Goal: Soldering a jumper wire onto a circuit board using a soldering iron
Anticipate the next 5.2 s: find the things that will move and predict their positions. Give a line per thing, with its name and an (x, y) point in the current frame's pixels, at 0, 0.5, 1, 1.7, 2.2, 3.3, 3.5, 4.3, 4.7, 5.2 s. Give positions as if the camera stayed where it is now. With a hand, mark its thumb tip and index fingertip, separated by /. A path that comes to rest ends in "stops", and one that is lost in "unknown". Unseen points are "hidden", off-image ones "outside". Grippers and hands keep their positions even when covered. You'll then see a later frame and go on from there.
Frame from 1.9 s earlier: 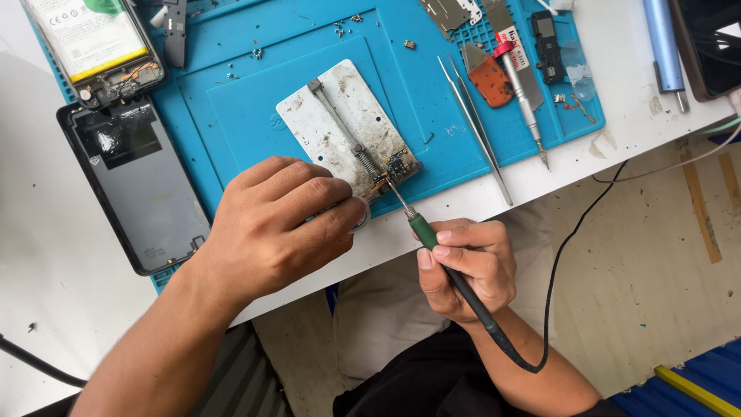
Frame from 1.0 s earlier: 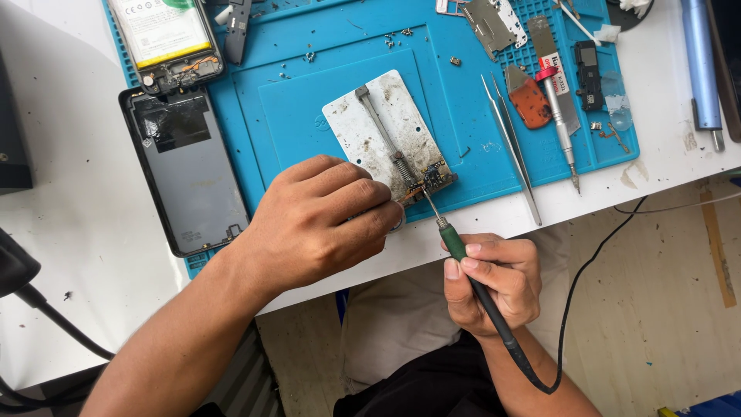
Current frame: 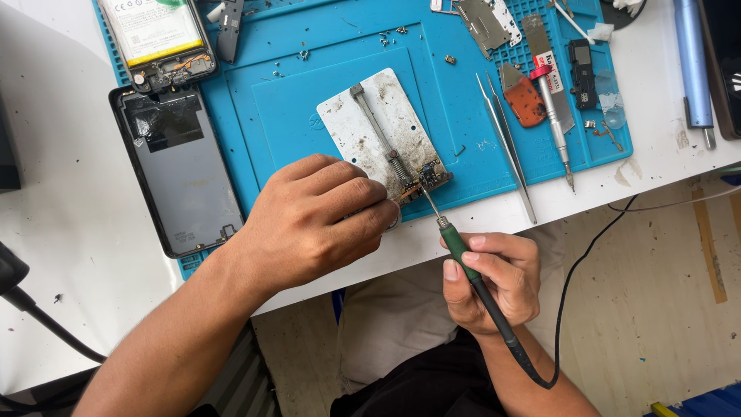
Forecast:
right hand: (454, 263)/(468, 257) (448, 258)/(470, 257) (447, 257)/(466, 256) (445, 259)/(463, 256) (445, 258)/(463, 257) (447, 257)/(466, 256) (445, 257)/(464, 256) (445, 258)/(465, 256) (443, 257)/(459, 257) (439, 259)/(458, 260)

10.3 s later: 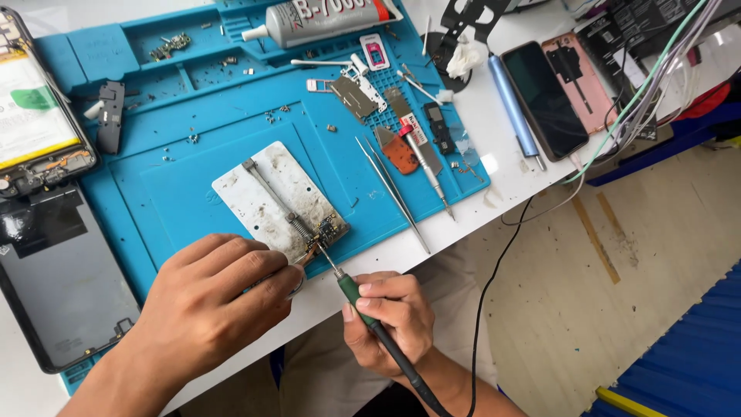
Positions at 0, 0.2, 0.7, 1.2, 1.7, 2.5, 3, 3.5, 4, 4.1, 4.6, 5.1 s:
soldering iron with green grip: (367, 315) (367, 316) (366, 313) (367, 313) (367, 314) (372, 314) (370, 313) (372, 311) (380, 306) (383, 303) (386, 291) (401, 276)
copper braid wire on small clear spool: (299, 273) (297, 273) (290, 273) (294, 273) (298, 277) (285, 274) (283, 271) (283, 271) (281, 273) (280, 273) stops
left hand: (294, 283)/(295, 278) (291, 281)/(293, 278) (282, 280)/(288, 277) (286, 271)/(290, 278) (295, 278)/(294, 283) (277, 281)/(283, 277) (270, 268)/(277, 271) (271, 272)/(280, 272) (271, 272)/(277, 270) (266, 272)/(274, 272) (262, 273)/(268, 276) (256, 265)/(264, 276)
right hand: (349, 309)/(363, 305) (349, 311)/(362, 304) (350, 306)/(362, 301) (351, 305)/(364, 300) (351, 306)/(364, 302) (357, 308)/(370, 303) (356, 304)/(367, 300) (357, 302)/(370, 299) (362, 299)/(374, 291) (363, 297)/(377, 290) (367, 286)/(377, 279) (386, 250)/(393, 259)

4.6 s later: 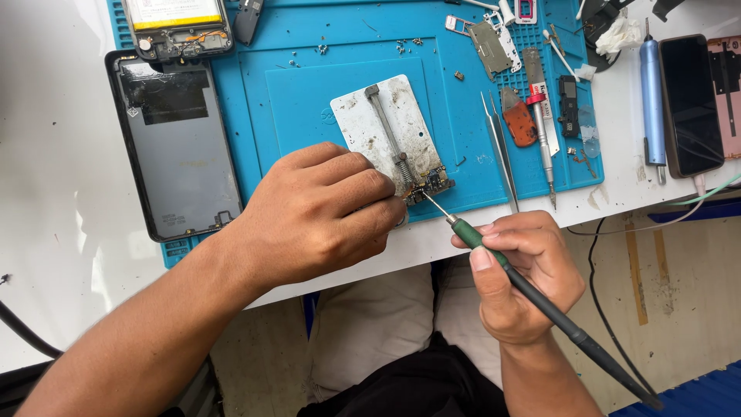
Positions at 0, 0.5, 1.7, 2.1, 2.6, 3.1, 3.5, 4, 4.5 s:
soldering iron with green grip: (499, 258) (527, 247) (538, 196) (536, 197) (533, 199) (556, 218) (490, 274) (476, 274) (469, 274)
left hand: (389, 203)/(393, 208) (385, 193)/(390, 207) (372, 186)/(383, 200) (374, 185)/(385, 199) (378, 187)/(385, 201) (395, 201)/(398, 207) (406, 207)/(408, 207) (412, 205)/(405, 213) (417, 205)/(406, 215)
right hand: (482, 248)/(488, 244) (523, 216)/(516, 228) (518, 142)/(503, 179) (517, 142)/(500, 182) (509, 145)/(502, 186) (561, 175)/(532, 188) (468, 257)/(488, 256) (453, 256)/(474, 256) (447, 258)/(468, 258)

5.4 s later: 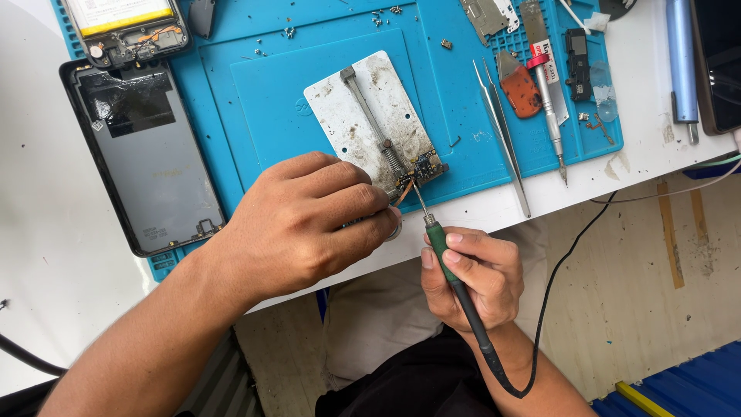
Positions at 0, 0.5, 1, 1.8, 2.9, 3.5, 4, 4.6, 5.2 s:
left hand: (394, 214)/(387, 223) (397, 210)/(387, 219) (398, 214)/(394, 219) (399, 216)/(395, 218) (389, 197)/(392, 200) (402, 210)/(395, 216) (405, 212)/(396, 219) (407, 224)/(407, 221) (398, 213)/(404, 212)

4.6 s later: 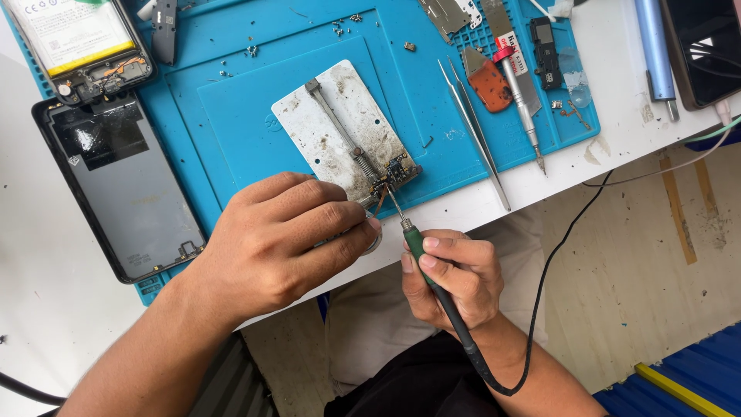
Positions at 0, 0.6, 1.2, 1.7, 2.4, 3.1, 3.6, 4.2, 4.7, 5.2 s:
soldering iron with green grip: (432, 278) (430, 277) (430, 275) (430, 275) (426, 277) (429, 278) (434, 276) (459, 278) (459, 274) (446, 272)
copper braid wire on small clear spool: (373, 229) (367, 224) (363, 215) (364, 219) (364, 224) (364, 228) (361, 221) (357, 210) stops
left hand: (372, 233)/(372, 231) (362, 224)/(368, 223) (356, 211)/(362, 213) (359, 219)/(364, 217) (360, 222)/(365, 220) (365, 228)/(362, 228) (358, 219)/(363, 218) (354, 204)/(352, 210) (360, 212)/(360, 215) (360, 212)/(357, 215)
right hand: (411, 259)/(425, 262) (411, 256)/(425, 259) (409, 253)/(424, 257) (409, 254)/(424, 257) (406, 255)/(424, 257) (406, 259)/(426, 260) (409, 261)/(431, 259) (436, 268)/(457, 262) (435, 260)/(455, 258) (422, 257)/(443, 254)

